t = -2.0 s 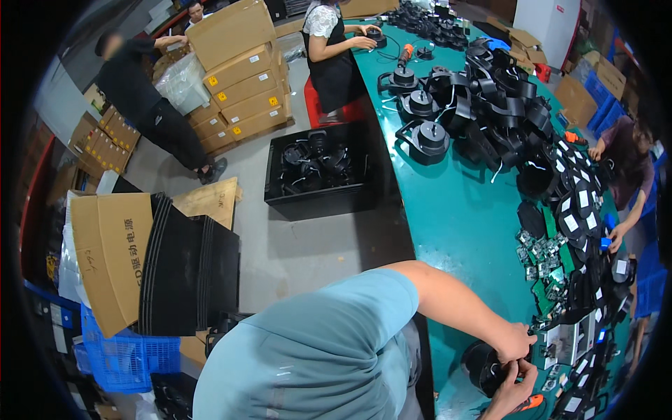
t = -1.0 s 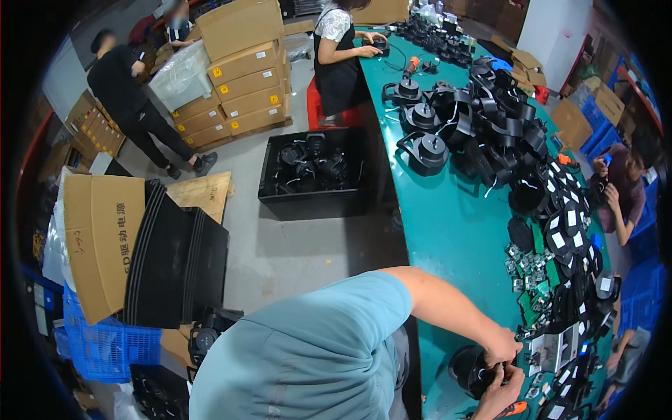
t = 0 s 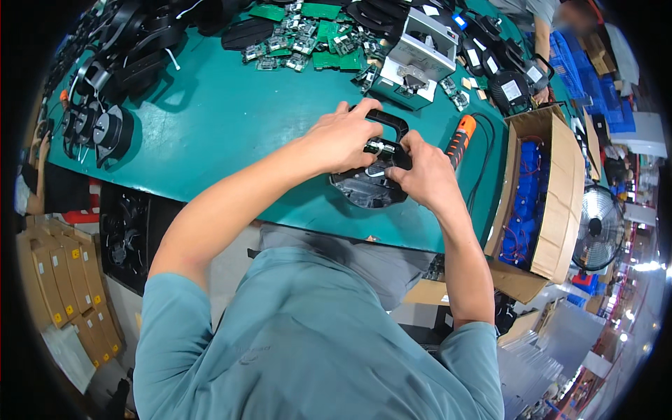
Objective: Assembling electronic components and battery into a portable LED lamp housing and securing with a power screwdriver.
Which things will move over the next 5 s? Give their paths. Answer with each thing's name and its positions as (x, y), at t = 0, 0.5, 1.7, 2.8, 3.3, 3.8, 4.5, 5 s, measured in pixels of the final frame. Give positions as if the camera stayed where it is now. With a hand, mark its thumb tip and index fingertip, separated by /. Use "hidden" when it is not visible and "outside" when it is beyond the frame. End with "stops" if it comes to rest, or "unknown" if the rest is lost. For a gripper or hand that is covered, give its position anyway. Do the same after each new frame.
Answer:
blue battery pack with red wire: hidden hidden (532, 200) (507, 238) (457, 277) (447, 260) (450, 241) (462, 236)
left hand: (366, 162)/(372, 142) (358, 157)/(367, 136) (376, 200)/(390, 183) (430, 265)/(438, 255) (458, 279)/(450, 269) (462, 253)/(461, 250) (467, 237)/(464, 226) (473, 238)/(467, 235)
right hand: (392, 173)/(407, 151) (385, 172)/(400, 154) (534, 217)/(540, 200) (501, 243)/(513, 233) (451, 278)/(465, 282) (477, 240)/(474, 234) (486, 236)/(480, 233) (485, 236)/(480, 235)

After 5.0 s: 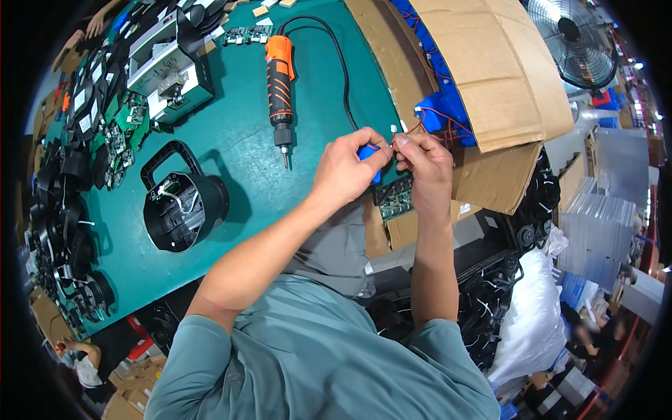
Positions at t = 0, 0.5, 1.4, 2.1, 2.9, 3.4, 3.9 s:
blue battery pack with red wire: (370, 162) (351, 193) (262, 260) (221, 307) (194, 261) (195, 260) (186, 265)
left hand: (387, 153)/(381, 152) (370, 162)/(371, 168) (271, 242)/(291, 233) (230, 338)/(243, 264) (185, 282)/(201, 224) (185, 279)/(202, 225) (159, 262)/(195, 222)
right hand: (401, 139)/(397, 142) (400, 144)/(394, 131) (293, 229)/(274, 228) (192, 177)/(174, 173) (183, 183)/(168, 181) (187, 187)/(167, 182) (191, 246)/(139, 218)

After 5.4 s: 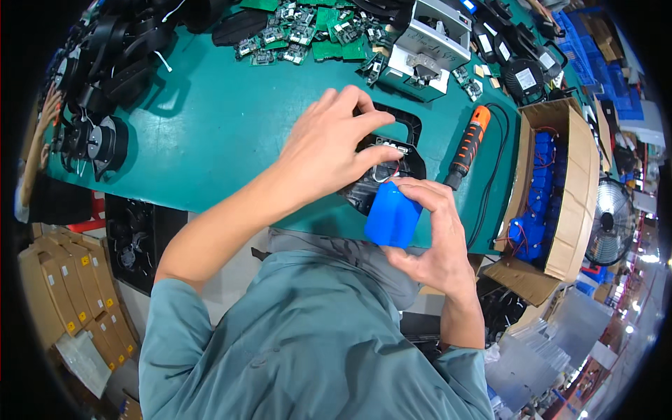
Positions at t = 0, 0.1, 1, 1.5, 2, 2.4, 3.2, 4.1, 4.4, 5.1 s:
blue battery pack with red wire: (393, 216) (390, 217) (418, 186) (404, 191) (380, 175) stops
left hand: (384, 160)/(391, 137) (391, 154)/(387, 125) (388, 147)/(394, 117) (386, 166)/(391, 159) (381, 140)/(387, 134) (382, 138)/(387, 135) (355, 163)/(352, 119) (365, 194)/(365, 131) stops
right hand: (390, 239)/(406, 188) (388, 239)/(399, 188) (406, 221)/(435, 161) (393, 228)/(418, 160) (384, 204)/(383, 148) (388, 207)/(386, 147) (546, 364)/(563, 348) (599, 357)/(619, 327) (481, 198)/(496, 163) (395, 160)/(414, 130)

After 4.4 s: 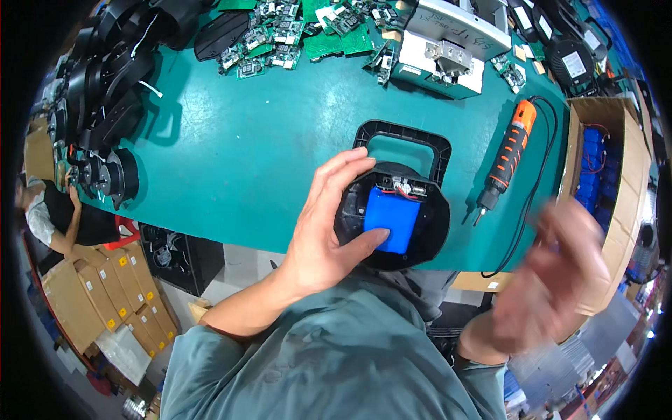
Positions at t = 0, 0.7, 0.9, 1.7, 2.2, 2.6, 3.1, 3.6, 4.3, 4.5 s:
blue battery pack with red wire: (391, 220) (390, 219) (389, 220) (391, 219) (396, 222) (390, 216) (386, 210) (386, 208) (384, 207) (382, 203)
left hand: (377, 235)/(372, 161) (378, 235)/(373, 160) (377, 231)/(370, 158) (384, 227)/(372, 150) (366, 215)/(397, 186) (359, 208)/(383, 177) (358, 204)/(382, 173) (356, 202)/(380, 170) (356, 197)/(380, 167) unknown
right hand: (506, 278)/(537, 236) (413, 189)/(437, 152) (424, 183)/(444, 152) (411, 217)/(436, 192) (404, 222)/(424, 199) (393, 214)/(410, 192) (380, 218)/(405, 190) (375, 215)/(404, 189) (377, 215)/(402, 188) (374, 210)/(399, 187)

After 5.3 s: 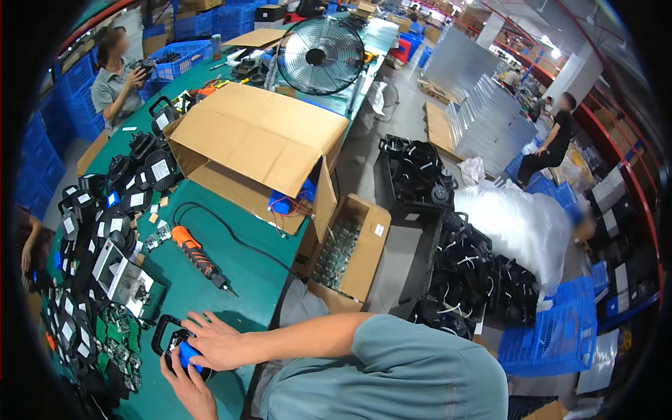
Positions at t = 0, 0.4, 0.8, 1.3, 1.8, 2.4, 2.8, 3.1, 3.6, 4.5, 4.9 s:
small green circuit board: hidden hidden hidden hidden hidden hidden hidden (136, 380) (127, 350) (164, 369) (168, 367)
left hand: (185, 367)/(174, 350) (187, 371)/(175, 354) (188, 376)/(165, 363) (199, 403)/(181, 404) (198, 409)/(184, 408) (194, 406)/(180, 405) (204, 403)/(185, 402) (161, 378)/(142, 379) (136, 348)/(119, 344) (177, 368)/(153, 366) (178, 369)/(155, 365)
right hand: (196, 364)/(196, 346) (196, 364)/(195, 343) (201, 357)/(189, 336) (228, 303)/(217, 290) (230, 317)/(218, 303) (228, 317)/(216, 303) (236, 307)/(223, 298) (234, 305)/(222, 295) (233, 303)/(221, 294) (232, 301)/(220, 294) (163, 217)/(166, 209)

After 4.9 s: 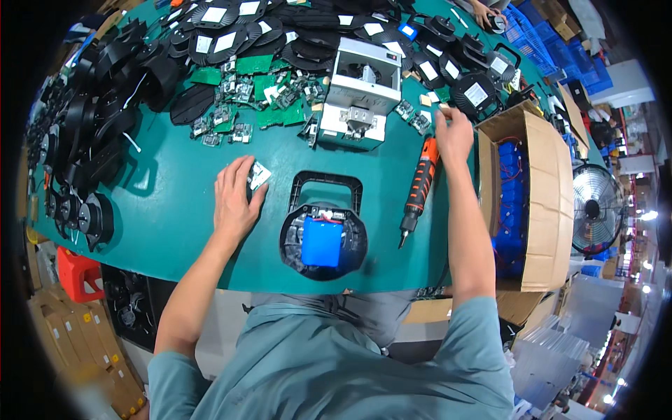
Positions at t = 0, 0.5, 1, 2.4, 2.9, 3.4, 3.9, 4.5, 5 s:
square double-sided adhesive pad: (444, 107) (438, 113) (402, 315) (328, 262) (323, 250) stops
left hand: (262, 188)/(252, 158) (255, 180)/(245, 154) (389, 297)/(390, 276) (249, 302)/(248, 299) (223, 318)/(221, 318) (251, 214)/(246, 204) (244, 175)/(241, 174) (248, 176)/(244, 178) (249, 181)/(245, 183)
right hand: (435, 115)/(442, 115) (435, 124)/(447, 115) (396, 310)/(415, 296) (338, 269)/(337, 254) (330, 259)/(331, 250) (335, 254)/(335, 248) (392, 248)/(396, 238) (417, 231)/(421, 222) (419, 231)/(420, 223)

